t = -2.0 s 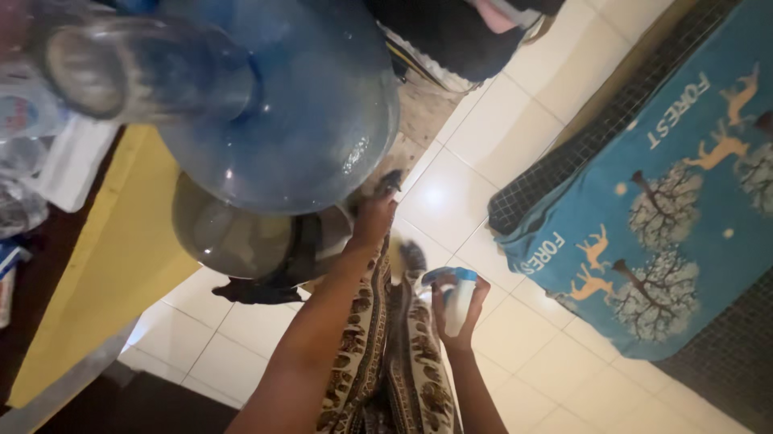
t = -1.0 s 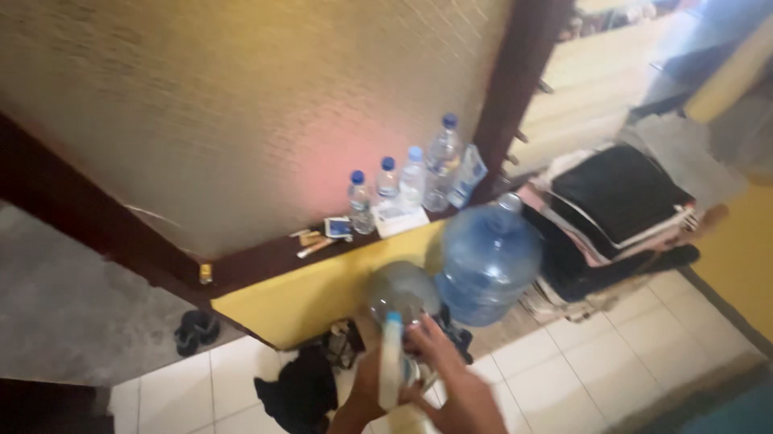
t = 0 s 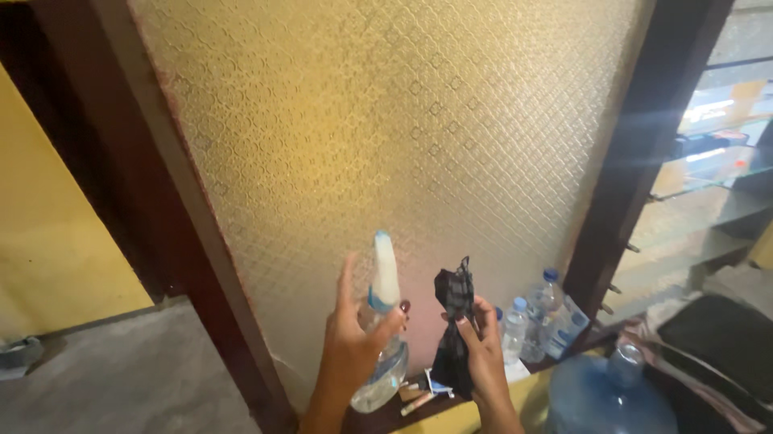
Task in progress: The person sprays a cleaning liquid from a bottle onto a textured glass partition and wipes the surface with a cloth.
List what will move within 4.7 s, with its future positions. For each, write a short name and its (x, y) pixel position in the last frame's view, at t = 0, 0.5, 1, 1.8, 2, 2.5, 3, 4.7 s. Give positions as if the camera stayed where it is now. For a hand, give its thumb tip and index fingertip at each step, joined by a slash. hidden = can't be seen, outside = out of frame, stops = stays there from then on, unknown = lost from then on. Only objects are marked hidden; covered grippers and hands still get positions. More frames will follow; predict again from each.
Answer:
clear spray bottle with white and blue trigger: (382, 325) (359, 200) (280, 100) (167, 76) (193, 86) (196, 74) (247, 59) (261, 90)
black cleaning cloth: (454, 323) (405, 288) (377, 158) outside outside outside outside outside
left hand: (397, 311)/(364, 262) (391, 159)/(378, 124) (300, 43)/(298, 29) (179, 25)/outside (200, 35)/(192, 18) (208, 31)/(195, 3) (267, 17)/outside (284, 53)/(273, 22)
right hand: (459, 322)/(466, 303) (412, 272)/(421, 250) (376, 171)/(393, 144) outside outside outside outside outside

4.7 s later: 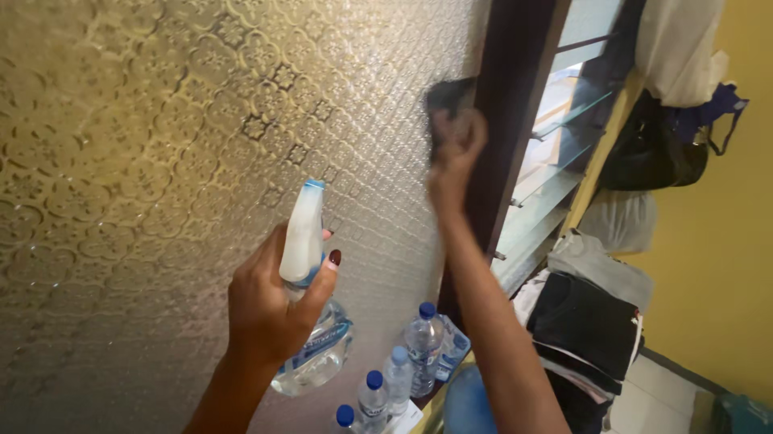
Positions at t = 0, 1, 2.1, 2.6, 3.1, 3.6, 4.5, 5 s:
clear spray bottle with white and blue trigger: (308, 299) (342, 332) (335, 334) (302, 302) (293, 307) (343, 221) (278, 271) (261, 284)
black cleaning cloth: (448, 108) (404, 236) (454, 182) (464, 137) (452, 70) (386, 234) (326, 158) (374, 4)
left hand: (332, 264)/(319, 233) (358, 302)/(350, 272) (347, 308)/(344, 278) (318, 263)/(304, 235) (312, 273)/(295, 235) (381, 191)/(355, 154) (303, 224)/(285, 201) (286, 244)/(272, 209)
right hand: (438, 151)/(443, 119) (405, 260)/(408, 241) (440, 223)/(448, 198) (446, 169)/(457, 136) (449, 116)/(450, 77) (354, 229)/(343, 206) (351, 173)/(336, 159) (392, 66)/(412, 37)

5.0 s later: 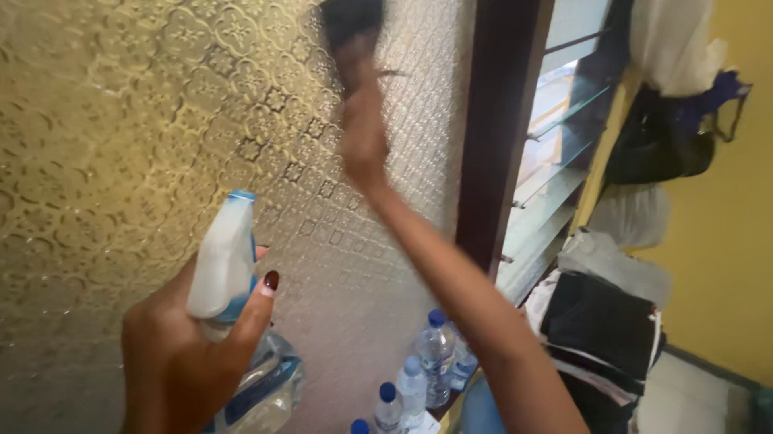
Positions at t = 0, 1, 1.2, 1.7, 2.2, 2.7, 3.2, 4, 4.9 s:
clear spray bottle with white and blue trigger: (242, 332) (251, 350) (244, 360) (282, 351) (288, 354) (302, 357) (273, 360) (277, 373) (216, 329)
black cleaning cloth: (351, 30) (228, 170) (408, 40) (440, 227) (452, 222) (364, 279) (385, 278) (338, 308) (449, 61)
left hand: (266, 288)/(252, 252) (273, 323)/(258, 278) (267, 336)/(249, 287) (303, 328)/(292, 288) (303, 336)/(297, 294) (320, 337)/(311, 298) (293, 336)/(286, 301) (302, 338)/(291, 299) (250, 288)/(227, 249)
right hand: (375, 90)/(393, 60) (257, 193)/(238, 180) (410, 103)/(405, 55) (436, 237)/(447, 216) (447, 235)/(460, 220) (390, 271)/(391, 266) (388, 301)/(389, 296) (349, 324)/(349, 308) (429, 91)/(460, 60)

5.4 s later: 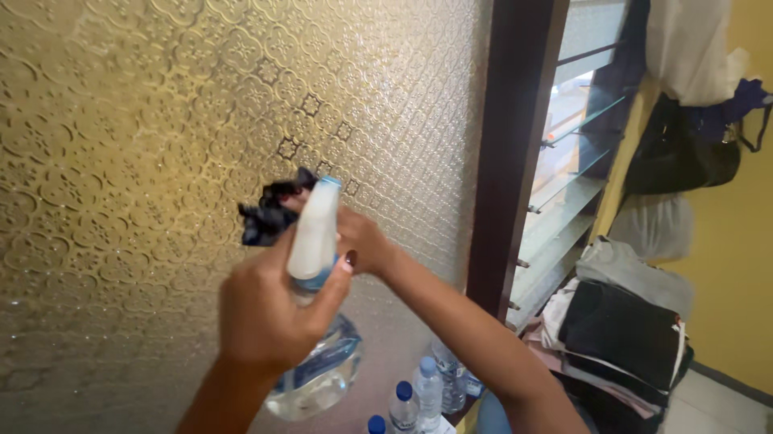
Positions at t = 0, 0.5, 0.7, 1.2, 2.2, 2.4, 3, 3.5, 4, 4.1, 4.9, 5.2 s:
clear spray bottle with white and blue trigger: (314, 304) (250, 326) (259, 310) (242, 329) (268, 329) (298, 327) (307, 317) (310, 346) (326, 370) (325, 381) (349, 379) (340, 388)
black cleaning cloth: (275, 207) (486, 83) (347, 104) (506, 101) (415, 137) (322, 222) (452, 183) (468, 184) (352, 256) (394, 229) (437, 272) (453, 265)
left hand: (347, 265)/(329, 238) (277, 293)/(260, 254) (286, 266)/(264, 246) (269, 284)/(242, 259) (284, 292)/(278, 266) (311, 296)/(306, 270) (320, 290)/(314, 263) (320, 321)/(313, 291) (343, 339)/(334, 311) (338, 341)/(328, 313) (360, 351)/(351, 320) (352, 361)/(341, 332)
right hand: (318, 236)/(305, 204) (461, 102)/(504, 84) (342, 159)/(340, 115) (480, 113)/(502, 91) (401, 177)/(413, 147) (336, 250)/(329, 240) (432, 214)/(451, 183) (451, 208)/(469, 181) (367, 283)/(354, 271) (400, 250)/(394, 238) (436, 289)/(441, 272) (443, 284)/(452, 265)

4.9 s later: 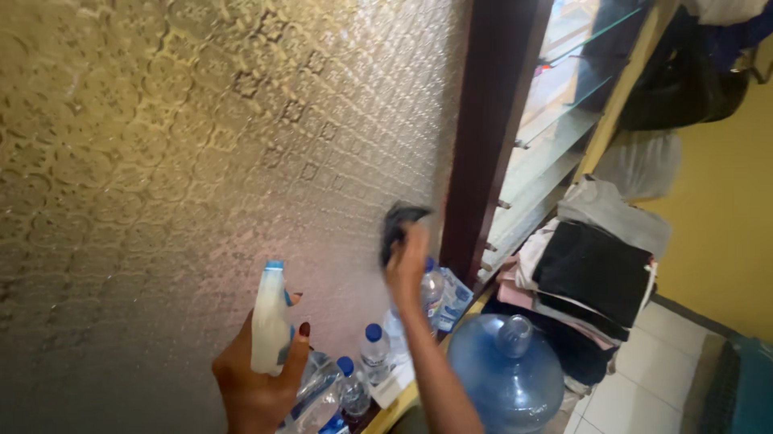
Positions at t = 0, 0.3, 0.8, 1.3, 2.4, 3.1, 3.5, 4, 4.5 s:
clear spray bottle with white and blue trigger: (290, 362) (278, 374) (253, 379) (218, 363) (218, 288) (123, 345) (45, 368) (30, 408) (120, 377)
black cleaning cloth: (400, 227) (416, 219) (420, 164) (366, 148) (333, 27) outside (260, 109) (24, 139) (399, 98)
left hand: (303, 329)/(291, 296) (292, 342)/(278, 312) (271, 340)/(255, 310) (248, 317)/(226, 287) (250, 242)/(234, 203) (160, 295)/(135, 255) (86, 315)/(57, 273) (85, 357)/(40, 296) (145, 332)/(120, 294)
right hand: (399, 244)/(404, 226) (405, 240)/(415, 219) (412, 196)/(414, 179) (373, 183)/(376, 165) (340, 97)/(334, 50) (315, 59)/(339, 7) (284, 146)/(281, 104) (100, 175)/(74, 150) (375, 141)/(395, 104)

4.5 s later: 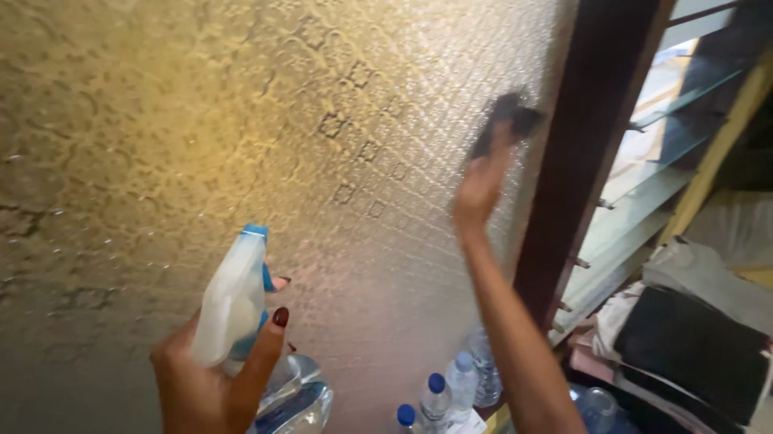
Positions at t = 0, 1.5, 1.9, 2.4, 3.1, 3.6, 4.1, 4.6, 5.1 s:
clear spray bottle with white and blue trigger: (256, 347) (315, 377) (309, 409) (338, 415) outside (258, 429) (226, 406) (195, 421) outside
black cleaning cloth: (505, 124) (345, 292) (495, 244) (407, 323) (383, 341) (326, 332) (294, 180) (381, 217) (239, 331)
left hand: (279, 310)/(262, 274) (336, 355)/(322, 319) (329, 387)/(311, 346) (353, 398)/(341, 361) (311, 427)/(296, 388) (280, 398)/(263, 363) (250, 353)/(230, 318) (224, 362)/(219, 322) outside/(130, 383)
right hand: (475, 163)/(500, 130) (351, 313)/(357, 301) (474, 257)/(496, 242) (385, 333)/(412, 315) (362, 354)/(390, 331) (340, 343)/(333, 338) (316, 227)/(306, 202) (370, 249)/(385, 210) (273, 338)/(238, 343)

